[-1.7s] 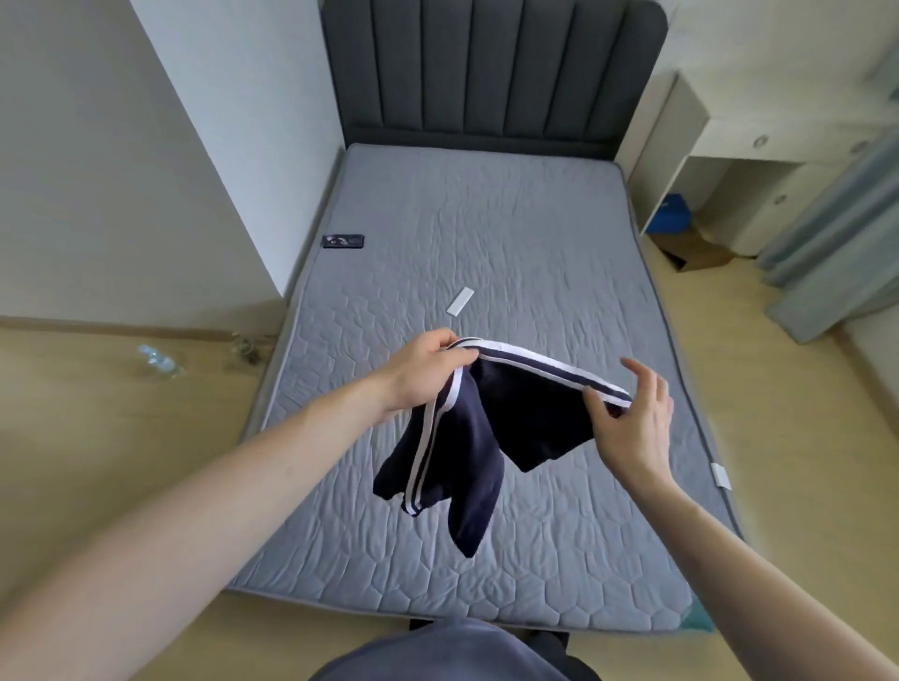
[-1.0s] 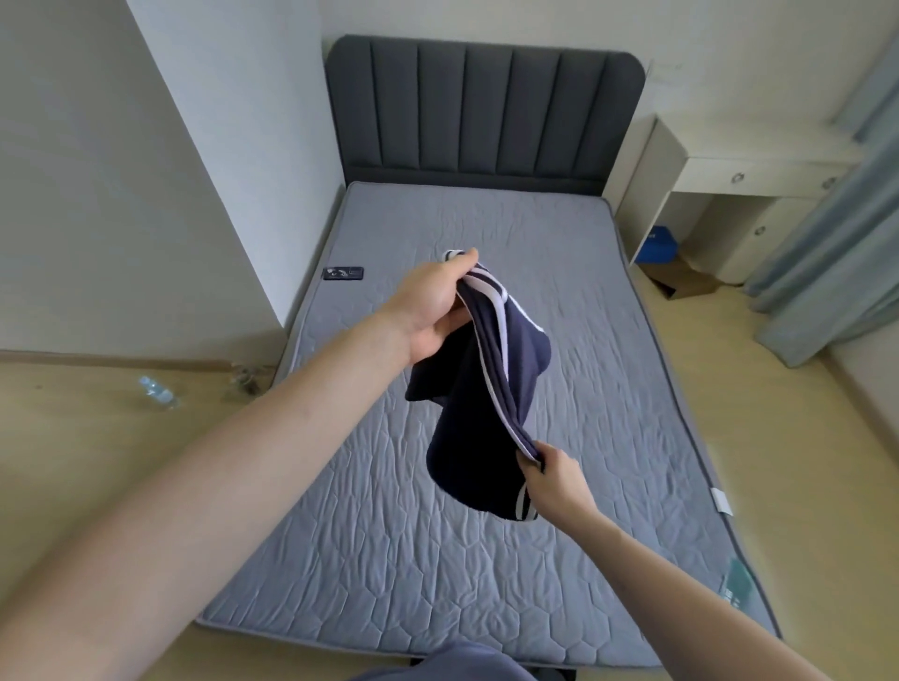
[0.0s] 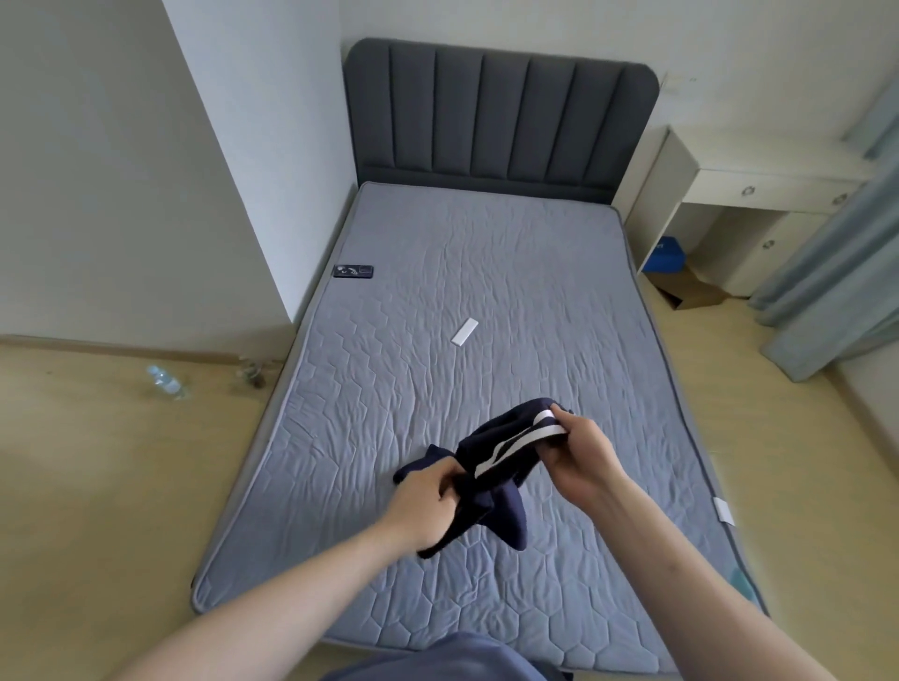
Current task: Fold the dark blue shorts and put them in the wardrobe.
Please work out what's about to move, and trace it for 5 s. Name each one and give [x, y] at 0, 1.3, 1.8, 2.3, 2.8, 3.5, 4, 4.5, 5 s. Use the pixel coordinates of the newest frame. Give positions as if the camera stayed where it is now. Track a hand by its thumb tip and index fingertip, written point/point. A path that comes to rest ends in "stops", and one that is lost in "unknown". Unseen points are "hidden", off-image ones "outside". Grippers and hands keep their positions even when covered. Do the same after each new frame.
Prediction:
dark blue pants with white side stripes: [480, 475] [490, 488] [488, 528] [510, 477] [588, 195] [512, 437] [495, 499] [496, 504] [508, 497]
left hand: [452, 484]/[467, 488] [473, 552]/[463, 475] [433, 486]/[411, 488] [471, 403]/[454, 415] [536, 91]/[531, 85] [477, 498]/[452, 496] [465, 607]/[457, 609] [454, 605]/[427, 602] [497, 565]/[490, 534]
right hand: [544, 410]/[534, 409] [540, 436]/[530, 438] [573, 524]/[578, 529] [599, 430]/[602, 442] [711, 140]/[697, 135] [572, 514]/[566, 509] [555, 628]/[547, 623] [545, 623]/[540, 603] [569, 610]/[561, 598]

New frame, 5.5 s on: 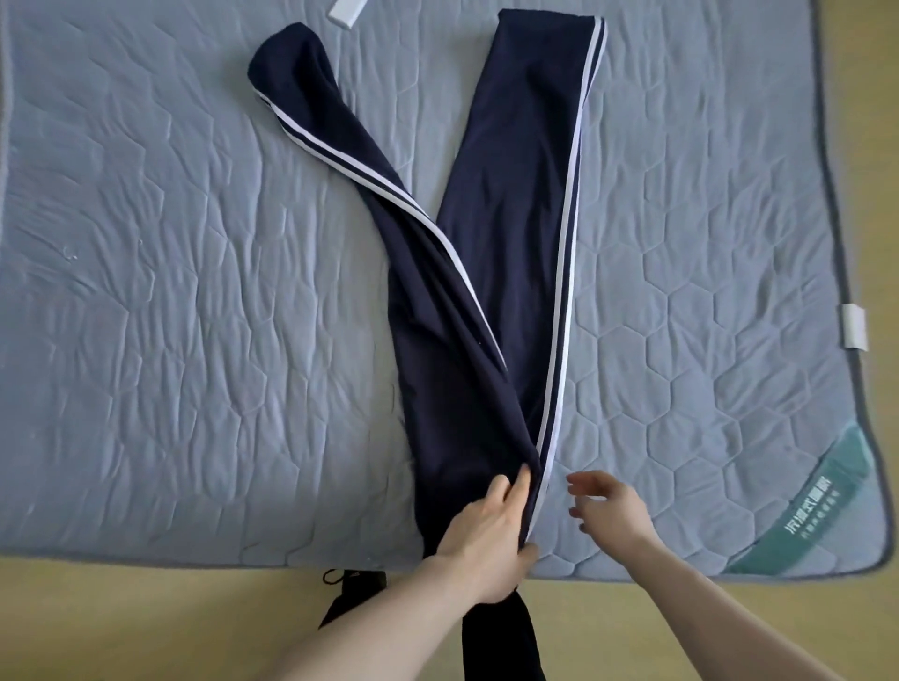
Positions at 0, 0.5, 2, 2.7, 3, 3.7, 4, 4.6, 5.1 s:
dark blue pants with white side stripes: [478, 309] [492, 314] [498, 274] [503, 243] [500, 230] [500, 258] [498, 299] [500, 319] [488, 372]
left hand: [537, 537]/[523, 461] [461, 329]/[454, 310] [430, 266]/[347, 227] [435, 266]/[348, 221] [437, 266]/[351, 225] [438, 269]/[353, 224] [437, 272]/[359, 231] [457, 501]/[448, 490] [428, 584]/[418, 595]
right hand: [590, 500]/[569, 483] [516, 412]/[525, 397] [450, 192]/[477, 149] [550, 139]/[559, 93] [522, 85]/[510, 90] [505, 215]/[527, 189] [473, 284]/[479, 250] [518, 514]/[533, 501] [508, 617]/[513, 600]

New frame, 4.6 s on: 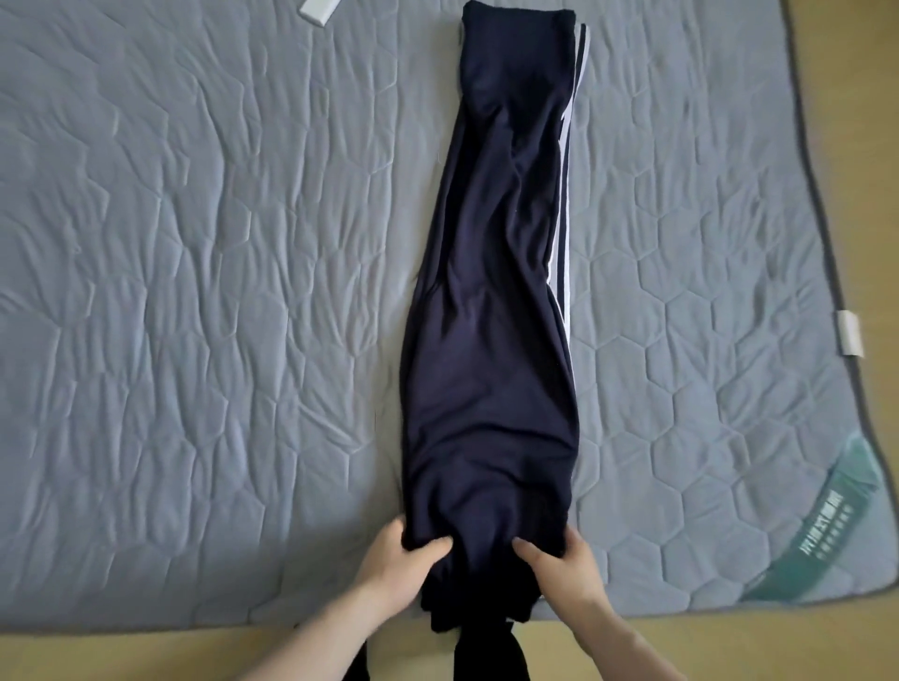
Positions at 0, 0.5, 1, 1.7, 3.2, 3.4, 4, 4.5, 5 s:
dark blue pants with white side stripes: [492, 330] [481, 388] [501, 332] [501, 252] [499, 355] [499, 310] [494, 310] [505, 410] [506, 431]
left hand: [450, 537]/[439, 524] [420, 642]/[409, 657] [437, 454]/[447, 477] [428, 305]/[400, 289] [388, 335]/[404, 370] [378, 204]/[411, 255] [449, 368]/[432, 376] [520, 467]/[481, 503] [472, 414]/[450, 403]
right hand: [518, 548]/[533, 531] [514, 675]/[518, 652] [556, 480]/[570, 457] [556, 321]/[594, 315] [625, 353]/[582, 378] [657, 233]/[594, 273] [508, 375]/[512, 412] [585, 441]/[611, 444] [556, 443]/[583, 432]

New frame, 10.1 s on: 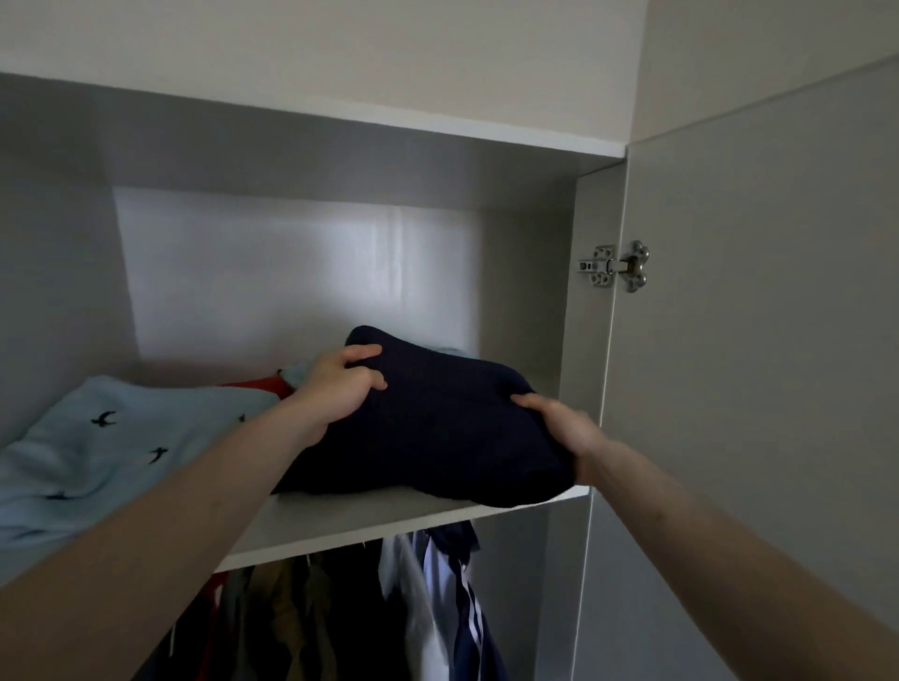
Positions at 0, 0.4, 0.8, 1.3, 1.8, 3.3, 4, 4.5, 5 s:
dark blue pants with white side stripes: [435, 424] [463, 376] [501, 384] [529, 408] [518, 412] stops
left hand: [380, 381]/[384, 343] [414, 372]/[406, 342] [477, 409]/[457, 375] [502, 427]/[490, 404] [433, 410]/[417, 380] [290, 441]/[265, 405] [264, 521]/[240, 469] [265, 523]/[237, 483] outside
right hand: [509, 401]/[515, 415] [502, 345]/[511, 342] [515, 334]/[522, 324] [543, 347]/[545, 343] [468, 414]/[494, 388] [394, 431]/[396, 406] [359, 468]/[377, 441] [366, 505]/[386, 471] outside/[337, 675]

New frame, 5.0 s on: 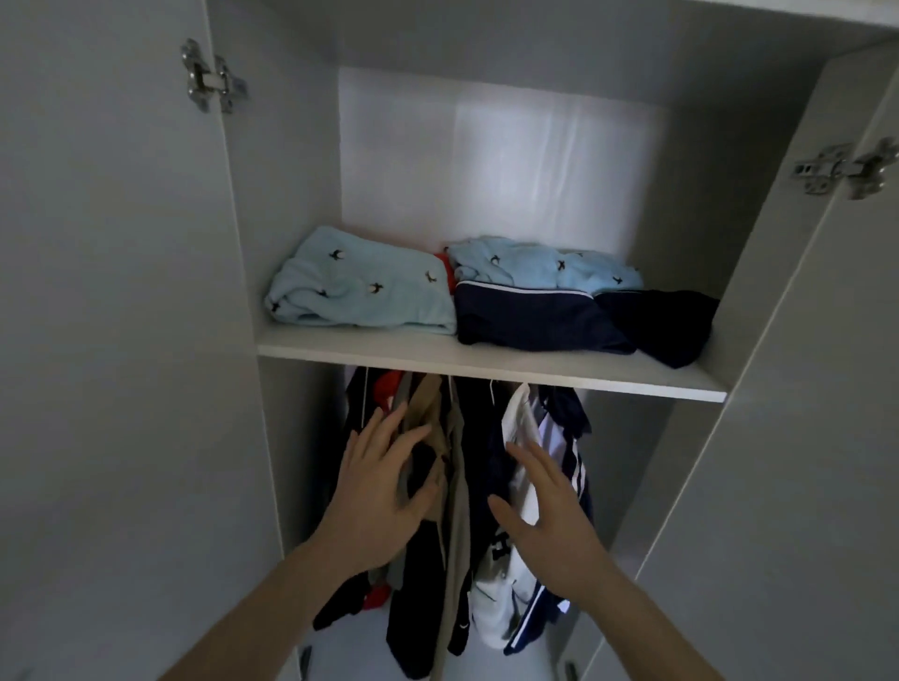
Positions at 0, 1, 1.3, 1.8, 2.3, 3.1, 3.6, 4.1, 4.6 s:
white wardrobe door: [126, 379] [99, 478] [118, 492] [207, 456] [332, 412] [362, 366] [352, 335] [352, 313] [351, 291]
white wardrobe door: [801, 477] [801, 477] [801, 477] [801, 477] [801, 477] [813, 408] [698, 364] [666, 357] [657, 344]
left hand: [435, 480]/[431, 423] outside outside [234, 608]/[196, 569] [424, 565]/[399, 508] [479, 523]/[478, 455] [465, 461]/[473, 402] [418, 399]/[432, 326] [413, 401]/[417, 307]
right hand: [491, 495]/[507, 438] outside outside outside outside outside [743, 564]/[850, 493] [556, 447]/[602, 394] [518, 428]/[552, 378]

